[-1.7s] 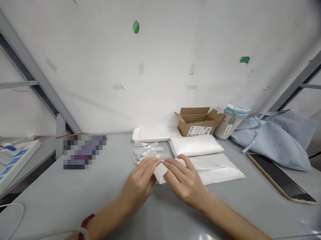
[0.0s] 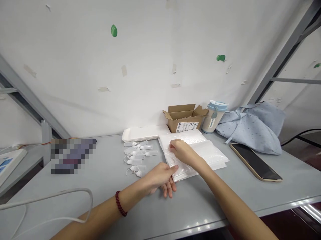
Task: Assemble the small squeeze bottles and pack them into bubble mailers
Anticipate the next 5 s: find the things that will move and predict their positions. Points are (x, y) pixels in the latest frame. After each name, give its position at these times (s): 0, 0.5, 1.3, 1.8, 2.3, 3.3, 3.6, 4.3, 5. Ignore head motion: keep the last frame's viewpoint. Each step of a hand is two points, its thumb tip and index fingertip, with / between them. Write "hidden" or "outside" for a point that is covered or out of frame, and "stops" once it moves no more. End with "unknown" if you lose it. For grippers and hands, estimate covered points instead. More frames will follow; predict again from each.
white mailer with end flap: (145, 132) (145, 132) (146, 131) (149, 148) (150, 150) (169, 149) (170, 148) (169, 152) (164, 153)
small clear squeeze bottle: (140, 173) (140, 173) (140, 173) (140, 173) (140, 173) (140, 173) (138, 165) (134, 148) (137, 153)
left hand: (180, 165)/(175, 181) (176, 162)/(170, 180) (143, 134)/(145, 138) (146, 156)/(150, 159) (132, 149)/(136, 150) (143, 165)/(145, 167) (146, 181)/(154, 179) (132, 146)/(129, 147) (137, 154)/(141, 155)
right hand: (173, 148)/(172, 151) (173, 147)/(171, 146) (172, 140)/(172, 142) (167, 146)/(164, 147) (163, 154)/(157, 149) (163, 151)/(158, 141) (162, 153)/(158, 141) (160, 159)/(154, 144) (157, 160)/(151, 147)

